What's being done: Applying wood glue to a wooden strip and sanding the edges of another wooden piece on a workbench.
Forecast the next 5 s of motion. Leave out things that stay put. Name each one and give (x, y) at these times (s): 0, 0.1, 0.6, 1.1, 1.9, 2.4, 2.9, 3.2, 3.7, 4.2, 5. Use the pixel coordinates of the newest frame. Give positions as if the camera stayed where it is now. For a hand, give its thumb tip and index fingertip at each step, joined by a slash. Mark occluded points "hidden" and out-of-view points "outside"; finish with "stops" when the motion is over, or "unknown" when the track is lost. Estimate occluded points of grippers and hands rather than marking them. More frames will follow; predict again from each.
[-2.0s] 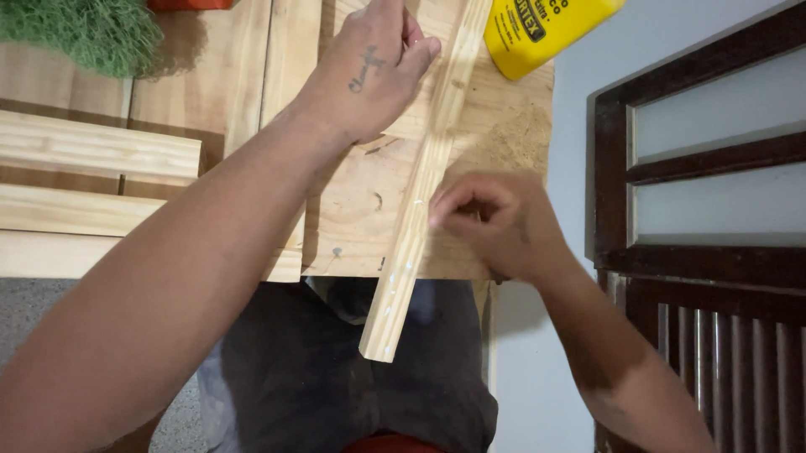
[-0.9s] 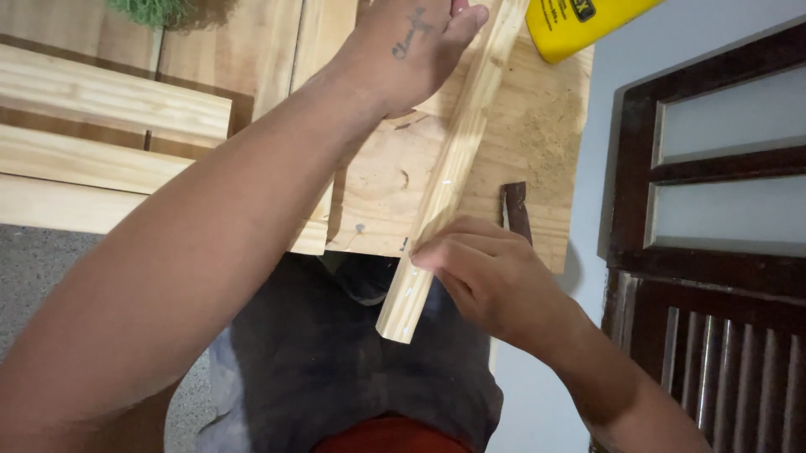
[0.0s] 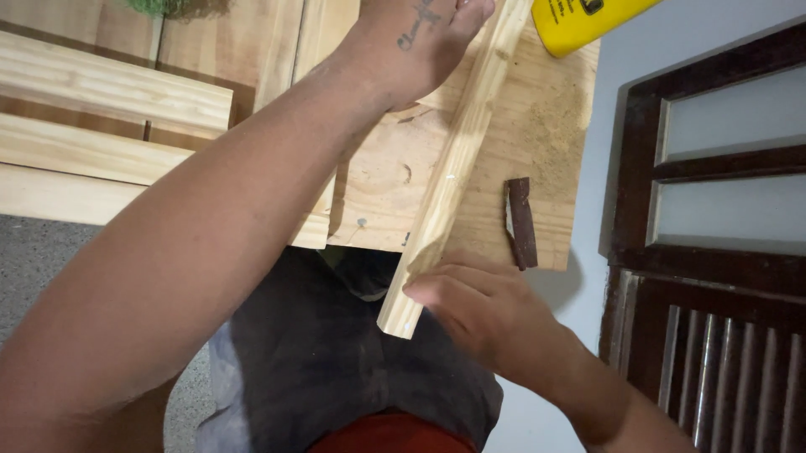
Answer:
left hand: (482, 2)/(456, 26) (481, 5)/(460, 9) outside outside (490, 3)/(449, 30) (485, 17)/(468, 37) (476, 14)/(456, 27) (475, 16)/outside (457, 80)/outside (459, 111)/outside (460, 110)/outside
right hand: (421, 299)/(411, 299) (427, 308)/(412, 303) (549, 180)/(560, 178) (549, 144)/(540, 139) (405, 331)/(412, 338) (421, 357)/(411, 324) (417, 373)/(416, 299) (416, 356)/(413, 280) (408, 353)/(411, 283) (416, 326)/(416, 253) (416, 362)/(409, 279)

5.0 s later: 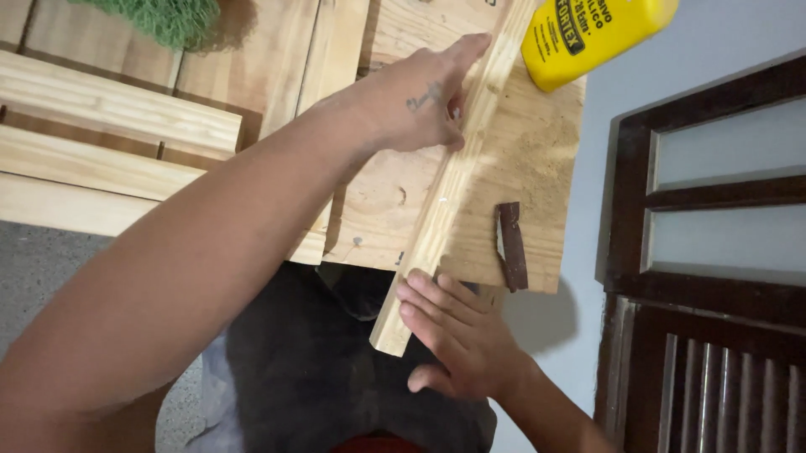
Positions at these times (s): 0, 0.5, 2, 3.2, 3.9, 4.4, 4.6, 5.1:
left hand: (453, 145)/(494, 49) (452, 151)/(486, 41) (456, 153)/(477, 50) (450, 151)/(478, 55) (452, 153)/(478, 53) (453, 152)/(474, 53) (450, 151)/(480, 59) (458, 153)/(480, 50)
right hand: (411, 387)/(405, 304) (411, 381)/(398, 304) (413, 395)/(396, 327) (398, 395)/(382, 324) (411, 375)/(400, 304) (422, 361)/(407, 300) (422, 345)/(411, 280) (424, 381)/(409, 316)

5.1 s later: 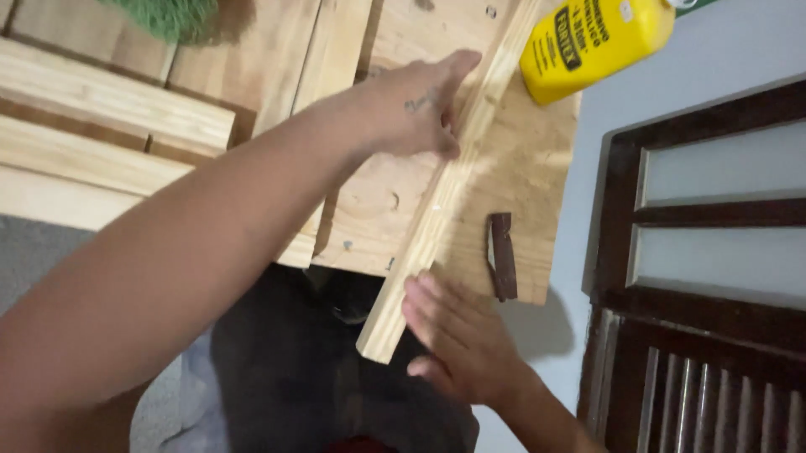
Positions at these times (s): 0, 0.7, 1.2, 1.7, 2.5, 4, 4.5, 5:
long narrow pine wood strip: (451, 177) (457, 168) stops
left hand: (455, 162)/(482, 62) (448, 153)/(481, 58) (447, 148)/(475, 48) (447, 142)/(476, 48) (452, 123)/(467, 73) (451, 100)/(458, 13) (474, 86)/(464, 14) (468, 154)/(468, 24)
right hand: (410, 390)/(397, 323) (381, 405)/(366, 345) (416, 334)/(405, 255) (433, 274)/(434, 207) (456, 223)/(441, 177) (441, 278)/(435, 201) (425, 317)/(416, 220) (451, 266)/(434, 249)

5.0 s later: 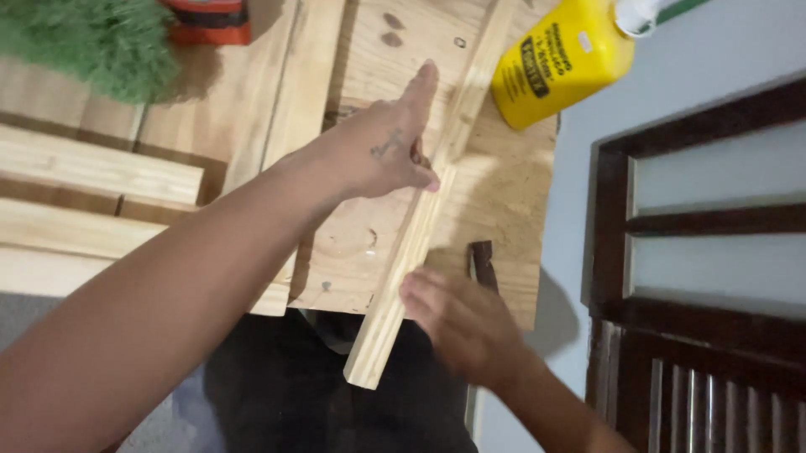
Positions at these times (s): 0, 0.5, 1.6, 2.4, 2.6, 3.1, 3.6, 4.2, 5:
long narrow pine wood strip: (427, 201) (430, 201) (425, 201) (427, 204) (424, 204) (430, 212) (411, 224) stops
left hand: (439, 193)/(432, 65) (440, 192)/(431, 66) (438, 193)/(428, 74) (437, 194)/(436, 75) (438, 191)/(438, 74) (451, 136)/(423, 40) (444, 162)/(424, 42) stops
right hand: (424, 311)/(408, 292) (429, 323)/(406, 302) (402, 377)/(379, 356) (381, 379)/(375, 369) (379, 448)/(361, 392) (334, 418)/(319, 387) (402, 316)/(406, 284) (400, 314)/(397, 261) (414, 290)/(405, 247)

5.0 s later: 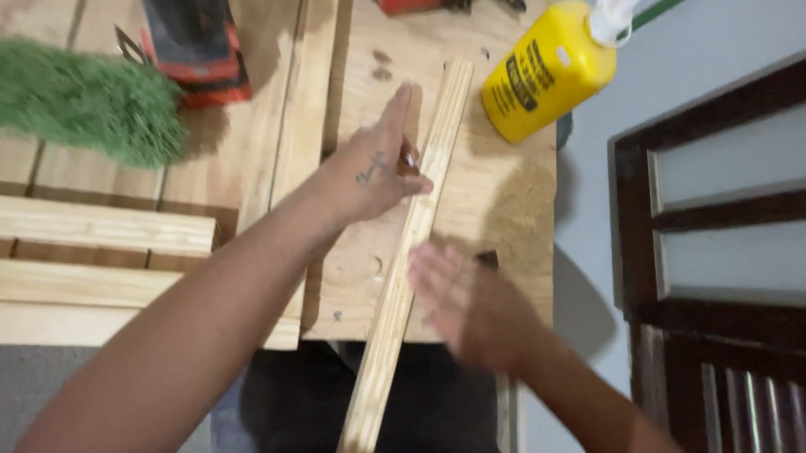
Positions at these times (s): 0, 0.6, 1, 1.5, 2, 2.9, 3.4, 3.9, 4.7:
left hand: (434, 186)/(407, 77) (432, 185)/(405, 78) (431, 187)/(409, 83) (432, 182)/(407, 71) (422, 173)/(394, 76) (419, 171)/(392, 74) (419, 177)/(393, 73) (420, 165)/(393, 65) (416, 170)/(392, 68)
right hand: (421, 310)/(407, 269) (414, 322)/(397, 292) (412, 315)/(398, 279) (418, 317)/(394, 281) (418, 252)/(408, 212) (424, 252)/(410, 219) (426, 261)/(409, 234) (420, 246)/(415, 210) (419, 277)/(407, 235)

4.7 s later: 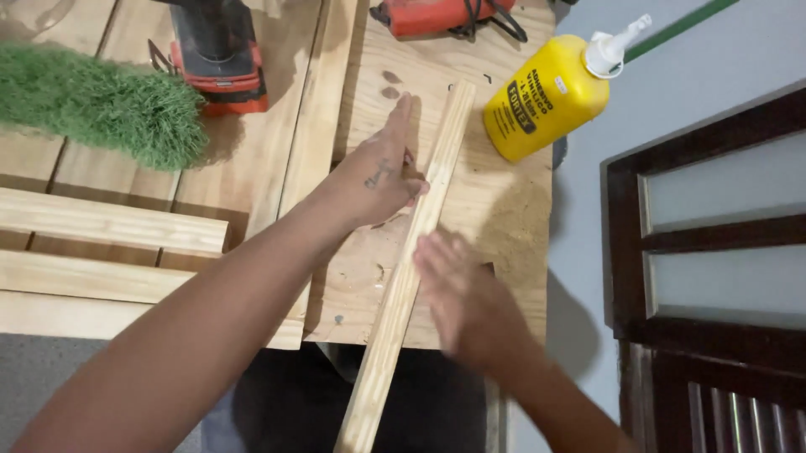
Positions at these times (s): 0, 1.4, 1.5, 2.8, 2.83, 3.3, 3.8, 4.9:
long narrow pine wood strip: (411, 258) (414, 261) (415, 270) (448, 237) (449, 238) (443, 238) (444, 239) (457, 239)
left hand: (425, 184)/(405, 89) (430, 182)/(405, 89) (428, 156)/(390, 83) (447, 170)/(415, 88) (444, 171)/(422, 90) (433, 184)/(443, 110) (425, 176)/(447, 99) (449, 189)/(475, 128)
right hand: (426, 287)/(416, 246) outside/(361, 449) unknown

